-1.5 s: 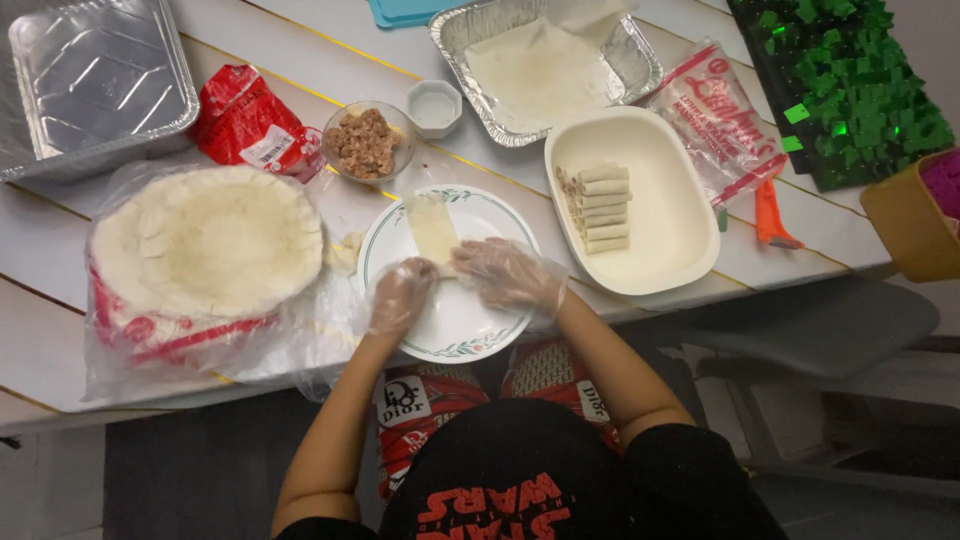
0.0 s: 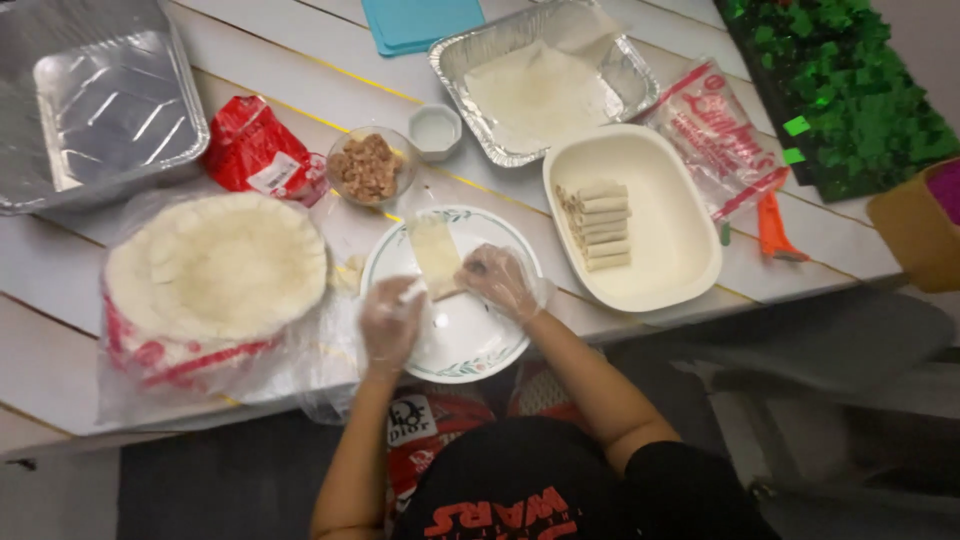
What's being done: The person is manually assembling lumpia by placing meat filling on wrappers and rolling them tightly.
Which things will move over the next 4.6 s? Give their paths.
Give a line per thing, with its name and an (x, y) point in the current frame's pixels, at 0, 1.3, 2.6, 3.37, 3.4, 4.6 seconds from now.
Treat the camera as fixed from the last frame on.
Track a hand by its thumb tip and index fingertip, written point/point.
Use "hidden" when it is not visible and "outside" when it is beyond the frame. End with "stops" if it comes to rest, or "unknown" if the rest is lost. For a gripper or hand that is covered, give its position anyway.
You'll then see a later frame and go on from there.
lumpia roll: (446, 282) (442, 277) (436, 266) (439, 262) stops
left hand: (421, 294)/(414, 282) (436, 281)/(429, 280) (429, 266)/(426, 271) (430, 271)/(424, 271) (430, 271)/(424, 270) (440, 262)/(438, 255)
right hand: (456, 271)/(466, 263) (448, 285)/(449, 282) (445, 264)/(446, 260) (452, 262)/(451, 257) stops

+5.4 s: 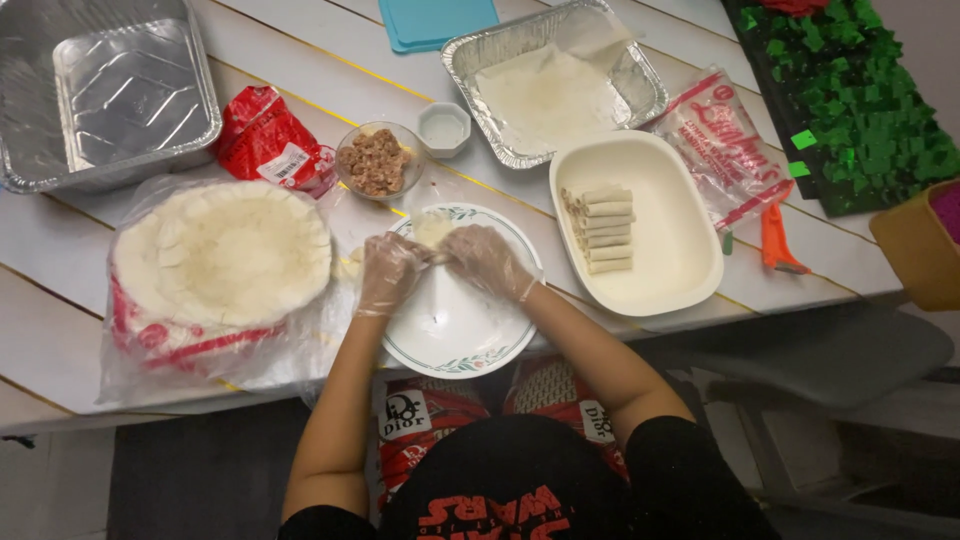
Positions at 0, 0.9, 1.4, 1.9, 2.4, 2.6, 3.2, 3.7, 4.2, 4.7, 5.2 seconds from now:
lumpia roll: (437, 255) (437, 259) (435, 263) (438, 257) (436, 252) (434, 250) (443, 270) (444, 272) (454, 275) (474, 287) (481, 298)
left hand: (425, 257)/(426, 263) (423, 256)/(422, 266) (421, 268)/(424, 278) (421, 257)/(422, 267) (433, 256)/(417, 259) (429, 253)/(420, 253) (433, 264)/(426, 274) (439, 268)/(431, 272) (453, 284)/(443, 274) (468, 304)/(459, 289) (474, 317)/(467, 302)
right hand: (450, 259)/(452, 253) (450, 260)/(457, 265) (444, 268)/(448, 265) (445, 258)/(447, 256) (447, 257)/(449, 258) (442, 252)/(445, 255) (457, 269)/(456, 277) (448, 274)/(438, 253) (460, 285)/(455, 266) (471, 303)/(473, 282) (475, 318)/(476, 291)

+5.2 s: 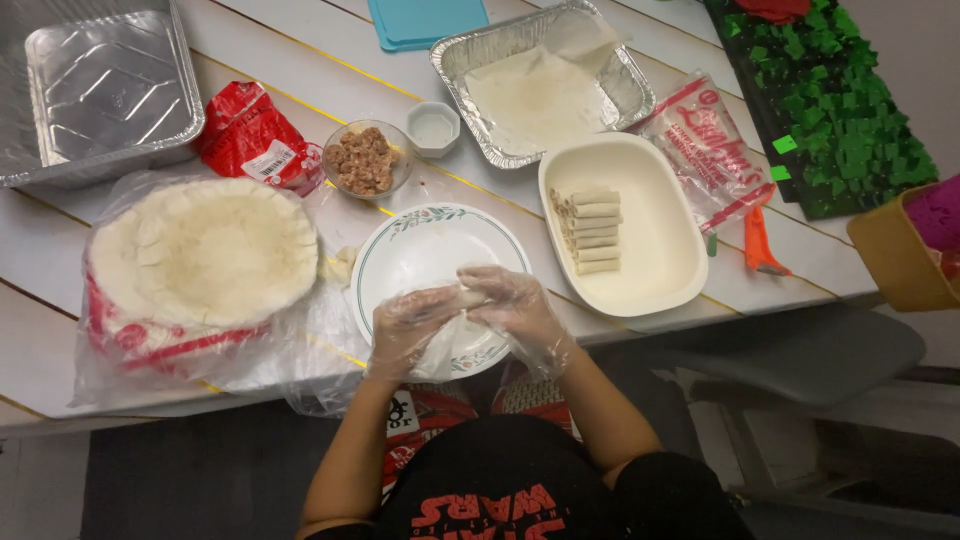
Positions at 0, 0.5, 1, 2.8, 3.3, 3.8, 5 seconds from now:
lumpia roll: (466, 297) (498, 309) (597, 249) hidden hidden hidden hidden
thin lumpia wrapper: (537, 93) (537, 93) (537, 93) (527, 84) (542, 82) (531, 83) (531, 59)
left hand: (460, 317)/(453, 301) (486, 326)/(479, 306) (392, 278)/(382, 256) (372, 212)/(382, 183) (353, 190)/(349, 171) (356, 208)/(344, 174) (306, 172)/(301, 156)
right hand: (460, 317)/(462, 290) (497, 322)/(499, 302) (613, 251)/(618, 238) (523, 107)/(522, 90) (486, 100)/(492, 95) (509, 62)/(516, 66) (564, 10)/(558, 15)

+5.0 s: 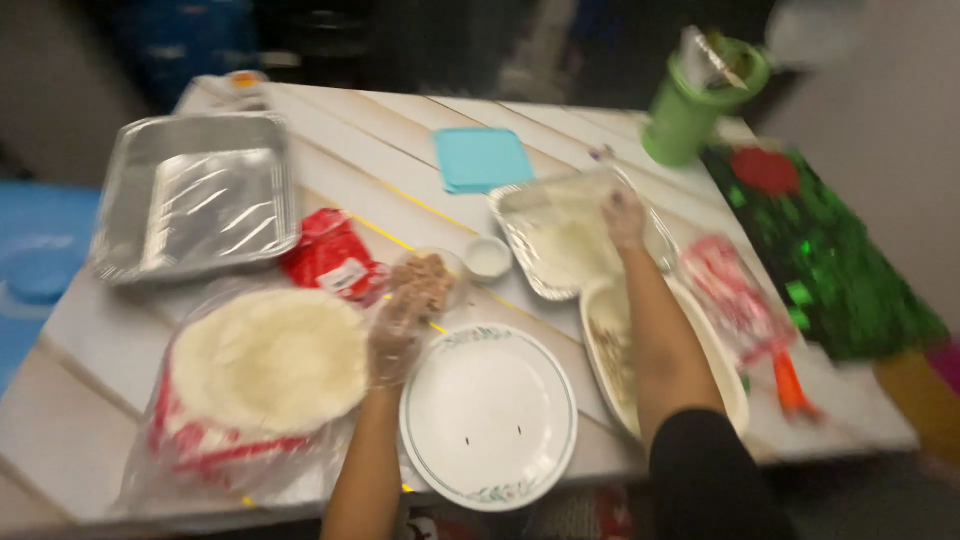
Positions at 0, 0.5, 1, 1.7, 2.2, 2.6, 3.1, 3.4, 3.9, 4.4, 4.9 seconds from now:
thin lumpia wrapper: (588, 225) (608, 253) (586, 251) (611, 196) (605, 223) (621, 253) (651, 247) (684, 272) (659, 397) (620, 411) (526, 471)
left hand: (414, 296)/(413, 282) (426, 312)/(441, 301) (417, 336)/(417, 296) (425, 317)/(430, 291) (417, 324)/(422, 297) (423, 314)/(436, 298) (436, 312)/(447, 304) (468, 325)/(465, 312) (636, 432)/(583, 349) (558, 418)/(549, 398) (491, 420)/(488, 436)
right hand: (625, 197)/(619, 199) (625, 250)/(627, 241) (571, 236)/(558, 223) (630, 165)/(630, 173) (628, 173)/(636, 175) (661, 239)/(654, 232) (666, 191)/(661, 196) (676, 208)/(668, 204) (674, 307)/(660, 289) (644, 369)/(640, 346) (658, 430)/(638, 384)

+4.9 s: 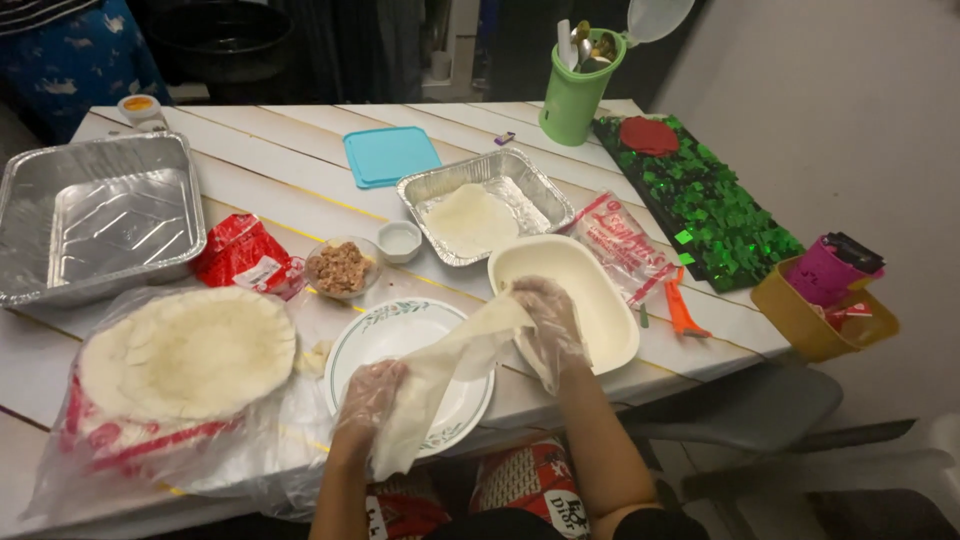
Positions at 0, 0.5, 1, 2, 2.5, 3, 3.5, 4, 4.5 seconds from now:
thin lumpia wrapper: (425, 382) (386, 391) (395, 409) (427, 380) (421, 389) (439, 390) (412, 385) (408, 384) (405, 375)
thin lumpia wrapper: (495, 330) (508, 250) (473, 219) stops
left hand: (403, 361)/(408, 379) (367, 374)/(371, 378) (392, 362)/(391, 367) (448, 384)/(402, 340) (383, 371)/(385, 367) (381, 379)/(379, 369) (360, 397)/(351, 372) (354, 371)/(343, 348) (300, 314)/(296, 288)
right hand: (523, 319)/(511, 292) (509, 212)/(503, 198) (423, 383)/(404, 344) (410, 347)/(419, 352) (456, 343)/(452, 343) (448, 331)/(445, 324) (427, 324)/(428, 308) (438, 334)/(428, 321) (363, 266)/(361, 264)

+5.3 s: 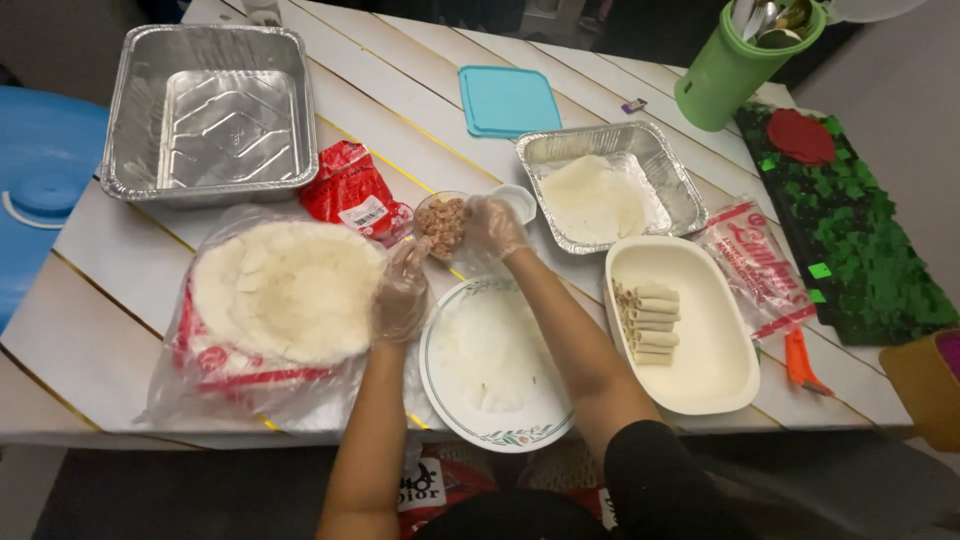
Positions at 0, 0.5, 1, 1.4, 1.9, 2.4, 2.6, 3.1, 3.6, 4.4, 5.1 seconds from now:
portion of meat filling: hidden hidden hidden hidden hidden hidden hidden (457, 224) (476, 222) (517, 369) (523, 378)
left hand: (415, 261)/(427, 240) (415, 263)/(430, 246) (420, 262)/(431, 250) (417, 262)/(430, 252) (417, 264)/(429, 252) (417, 265)/(431, 254) (417, 265)/(431, 253) (421, 261)/(431, 252) (414, 263)/(417, 256) (475, 364)/(479, 350) (521, 387)/(517, 380)
right hand: (466, 227)/(466, 221) (461, 235)/(463, 228) (462, 213)/(467, 203) (453, 245)/(449, 232) (459, 242)/(453, 232) (460, 219)/(460, 212) (466, 232)/(460, 225) (455, 225)/(456, 232) (479, 208)/(472, 212) (524, 390)/(510, 371) (532, 385)/(531, 372)

